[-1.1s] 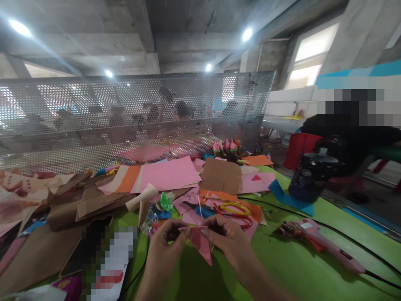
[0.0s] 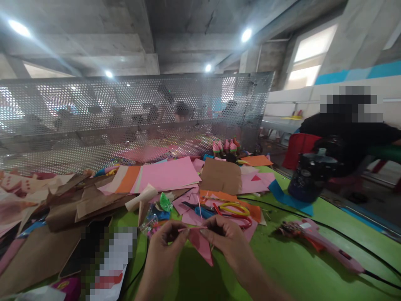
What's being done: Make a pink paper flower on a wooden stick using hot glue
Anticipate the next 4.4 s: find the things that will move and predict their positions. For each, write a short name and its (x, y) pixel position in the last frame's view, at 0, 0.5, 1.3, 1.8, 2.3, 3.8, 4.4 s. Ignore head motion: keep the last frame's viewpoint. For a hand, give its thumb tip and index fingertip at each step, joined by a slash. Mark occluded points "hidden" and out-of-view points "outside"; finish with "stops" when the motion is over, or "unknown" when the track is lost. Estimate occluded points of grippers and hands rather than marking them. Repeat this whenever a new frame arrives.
left hand: (187, 229)/(187, 230) (189, 231)/(188, 229) (192, 233)/(192, 233) (193, 235)/(192, 236) (188, 231)/(187, 232) (192, 235)/(192, 236) (192, 232)/(191, 235)

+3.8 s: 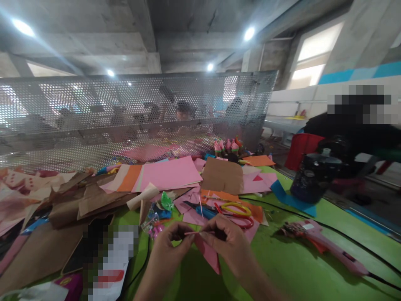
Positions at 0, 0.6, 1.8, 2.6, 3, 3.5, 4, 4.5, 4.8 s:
folded pink paper petals: (207, 249) (204, 248) (205, 236) (212, 228) (211, 232) (211, 231) (212, 238) (210, 236) (209, 236)
left hand: (194, 234)/(194, 235) (193, 232)/(193, 234) (190, 227)/(190, 226) (198, 218)/(200, 223) (195, 222)/(196, 224) (195, 224)/(196, 225) (197, 227)/(199, 230) stops
right hand: (202, 231)/(203, 233) (202, 230)/(205, 232) (202, 221)/(203, 224) (211, 215)/(212, 219) (210, 217)/(210, 219) (210, 218)/(210, 221) (207, 224)/(207, 226) stops

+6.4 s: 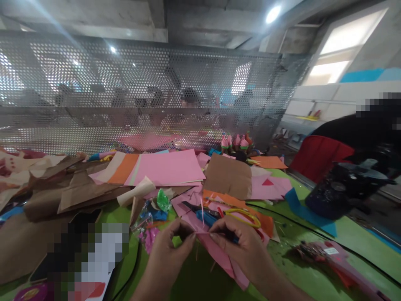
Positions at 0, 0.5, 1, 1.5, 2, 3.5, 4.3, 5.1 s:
folded pink paper petals: (214, 250) (215, 256) (212, 254) (212, 256) (212, 256) (204, 238) (207, 245) (213, 249)
left hand: (191, 234)/(192, 237) (196, 238)/(197, 244) (196, 238)/(201, 239) (198, 238)/(200, 241) (198, 240)/(201, 241) (197, 228)/(193, 235) (198, 235)/(198, 238) (194, 231)/(197, 239)
right hand: (213, 234)/(211, 235) (209, 236)/(208, 238) (209, 235)/(209, 240) (209, 236)/(210, 240) (208, 237)/(209, 242) (208, 245)/(202, 230) (217, 230)/(209, 218) (212, 232)/(213, 236)

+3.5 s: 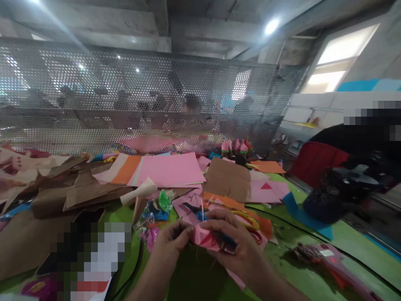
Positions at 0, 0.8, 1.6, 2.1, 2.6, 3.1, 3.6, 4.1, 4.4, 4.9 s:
folded pink paper petals: (204, 237) (207, 244) (212, 248) (213, 252) (212, 255) (211, 247) (213, 254) (216, 259) (217, 259) (206, 246)
left hand: (197, 227)/(194, 235) (198, 234)/(199, 237) (195, 230)/(198, 238) (196, 233)/(197, 240) (199, 236)/(201, 242) (193, 229)/(193, 237) (199, 236)/(201, 243) (201, 238)/(204, 245) (201, 240)/(204, 245) (195, 231)/(195, 235)
right hand: (208, 243)/(203, 229) (217, 229)/(209, 218) (212, 231)/(213, 235) (210, 232)/(211, 237) (210, 235)/(209, 238) (213, 232)/(213, 234) (210, 235)/(210, 239) (209, 237)/(208, 240) (207, 236)/(207, 241) (216, 228)/(214, 235)

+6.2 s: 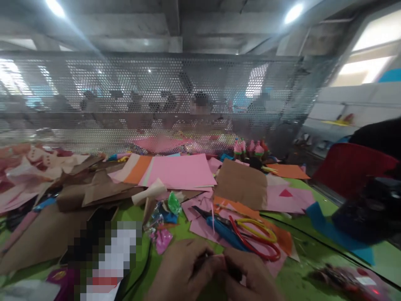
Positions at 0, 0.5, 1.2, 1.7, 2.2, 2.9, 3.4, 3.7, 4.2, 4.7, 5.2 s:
folded pink paper petals: (219, 267) (212, 260) (204, 239) (221, 252) (222, 242) (220, 243) (217, 240) (221, 245) (222, 249) (224, 253) (225, 253)
left hand: (219, 256)/(217, 268) (208, 241)/(204, 262) (196, 226)/(199, 238) (209, 243)/(216, 237) (211, 255)/(221, 261) (214, 252)/(219, 254) (213, 249)/(216, 250) (215, 257)/(221, 257) (216, 256)/(225, 261) (215, 257)/(225, 263) (217, 260)/(225, 265)
right hand: (214, 266)/(223, 284) (220, 247)/(229, 277) (224, 249)/(215, 230) (218, 248)/(228, 256) (228, 238)/(225, 239) (225, 241)/(229, 242) (223, 241)/(228, 246) (225, 241)/(228, 241) (224, 243)/(228, 244) (225, 241)/(229, 245) (225, 241)/(231, 248)

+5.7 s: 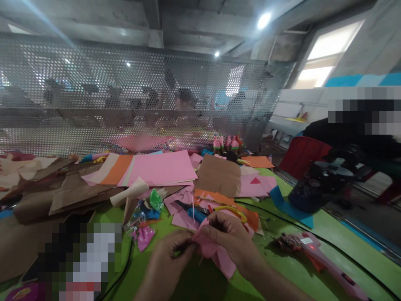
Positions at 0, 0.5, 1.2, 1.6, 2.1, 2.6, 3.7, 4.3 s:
folded pink paper petals: (204, 237) (194, 226) (197, 229) (192, 225) (193, 225) (201, 234) (204, 242) (193, 225)
thin wooden stick: (201, 260) (205, 253) (205, 255) (205, 253) (205, 254) (204, 260) (202, 264) (205, 256)
left hand: (195, 245)/(204, 247) (188, 233)/(189, 239) (192, 238)/(193, 243) (187, 232)/(188, 235) (187, 232)/(188, 237) (194, 243)/(199, 245) (194, 247)/(198, 251) (188, 232)/(189, 236)
right hand: (201, 225)/(207, 230) (202, 223)/(206, 228) (199, 226)/(205, 228) (200, 226)/(204, 227) (199, 229)/(203, 225) (200, 229)/(204, 228) (200, 227)/(204, 229) (199, 230)/(199, 228)

